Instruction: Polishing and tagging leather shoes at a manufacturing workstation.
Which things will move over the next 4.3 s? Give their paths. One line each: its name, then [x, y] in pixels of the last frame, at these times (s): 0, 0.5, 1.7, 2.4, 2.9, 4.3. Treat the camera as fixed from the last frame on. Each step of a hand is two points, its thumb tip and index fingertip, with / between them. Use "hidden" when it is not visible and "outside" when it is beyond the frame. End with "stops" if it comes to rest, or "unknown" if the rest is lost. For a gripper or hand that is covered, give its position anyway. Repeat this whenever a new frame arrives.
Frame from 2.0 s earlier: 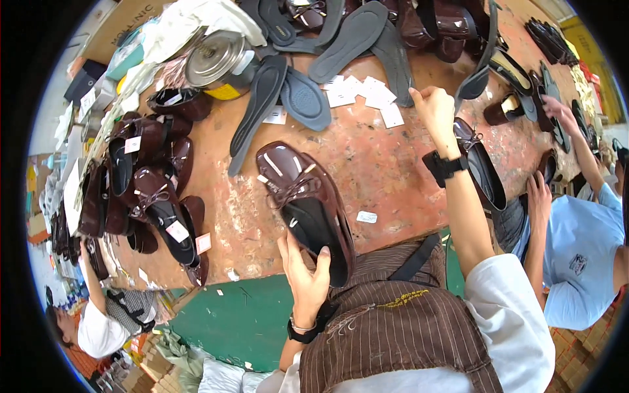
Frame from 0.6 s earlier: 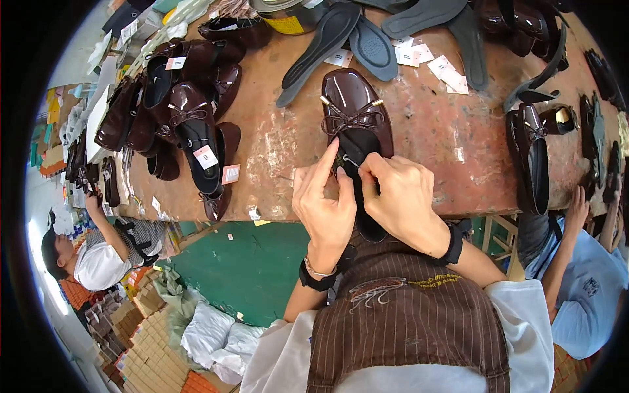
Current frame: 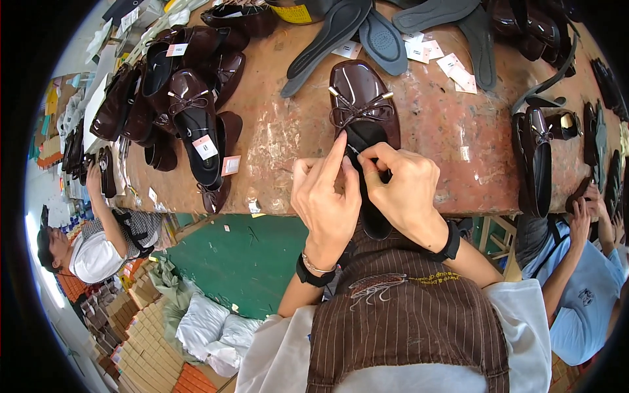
burgundy patent loafer with bow: [365, 136] [366, 136] [366, 136] [363, 147] [87, 112] hidden
burgundy patent loafer with bow: hidden hidden hidden hidden [364, 154] [365, 140]
white and pink paper tag: hidden hidden [368, 186] [361, 164] hidden hidden
left hand: [346, 162]/[344, 134] [342, 158]/[339, 155] [355, 171]/[343, 147] [348, 173]/[336, 173] [73, 125]/[77, 127] [344, 162]/[345, 150]
right hand: [368, 159]/[371, 160] [378, 179]/[380, 167] [374, 170]/[373, 161] [462, 41]/[464, 39] [454, 41]/[455, 42] [364, 168]/[369, 167]

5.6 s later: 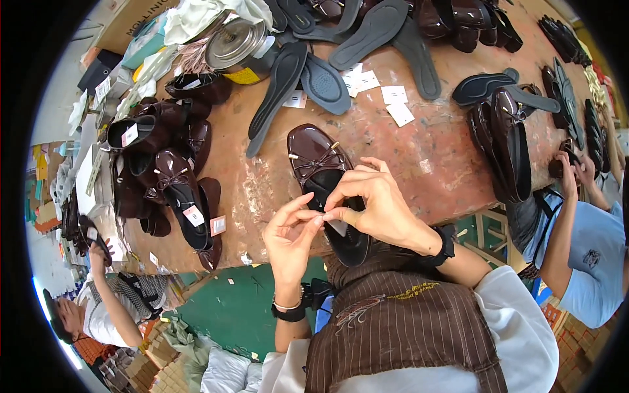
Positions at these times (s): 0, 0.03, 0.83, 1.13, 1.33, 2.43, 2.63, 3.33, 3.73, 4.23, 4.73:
burgundy patent loafer with bow: [325, 184] [325, 184] [325, 184] [325, 184] [312, 189] [124, 187] stops
white and pink paper tag: [337, 227] [339, 226] [337, 215] [336, 211] [322, 211] hidden hidden hidden hidden hidden hidden
white and pink paper tag: [400, 114] [400, 114] [400, 114] hidden hidden hidden hidden hidden hidden [347, 215] [339, 216]
left hand: [320, 218]/[310, 193] [321, 218]/[310, 193] [323, 215]/[309, 189] [312, 206]/[285, 197] [297, 209]/[292, 216] [326, 198]/[316, 190] [320, 194]/[316, 192] [320, 205]/[316, 199] [325, 207]/[326, 202] [321, 207]/[323, 196] [324, 211]/[316, 194]
right hand: [330, 217]/[334, 208] [330, 217]/[335, 208] [333, 219]/[336, 211] [362, 137]/[363, 131] [371, 118]/[372, 113] [339, 205]/[343, 201] [340, 205]/[343, 200] [334, 202]/[337, 201] [351, 214]/[357, 211] [340, 201]/[337, 197] [333, 207]/[334, 202]

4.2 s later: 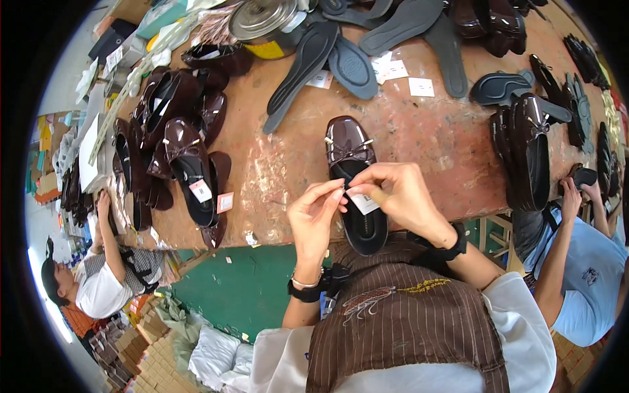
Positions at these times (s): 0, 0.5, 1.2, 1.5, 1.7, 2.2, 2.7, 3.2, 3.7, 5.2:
burgundy patent loafer with bow: [356, 179] [356, 179] [352, 184] [193, 169] [101, 156] [132, 115] stops
white and pink paper tag: [365, 202] [354, 204] [355, 192] [202, 163] [98, 150] [114, 133] [131, 117] stops
white and pink paper tag: [421, 87] [421, 87] [421, 87] [421, 87] [421, 87] [416, 190] hidden hidden hidden hidden
left hand: [338, 192]/[341, 181] [341, 196]/[333, 178] [346, 210]/[331, 193] [188, 190]/[174, 184] [95, 172]/[96, 169] [340, 207]/[341, 192] [338, 201]/[336, 191] [339, 200]/[336, 193] [336, 201]/[335, 198] [337, 200]/[328, 186]
right hand: [359, 187]/[357, 183] [351, 193]/[352, 188] [470, 117]/[472, 112] [467, 118]/[470, 118] [464, 125]/[460, 119] [417, 179]/[412, 170] [361, 200]/[362, 199] [357, 197]/[359, 194] [359, 208]/[360, 204] [346, 204]/[349, 199]

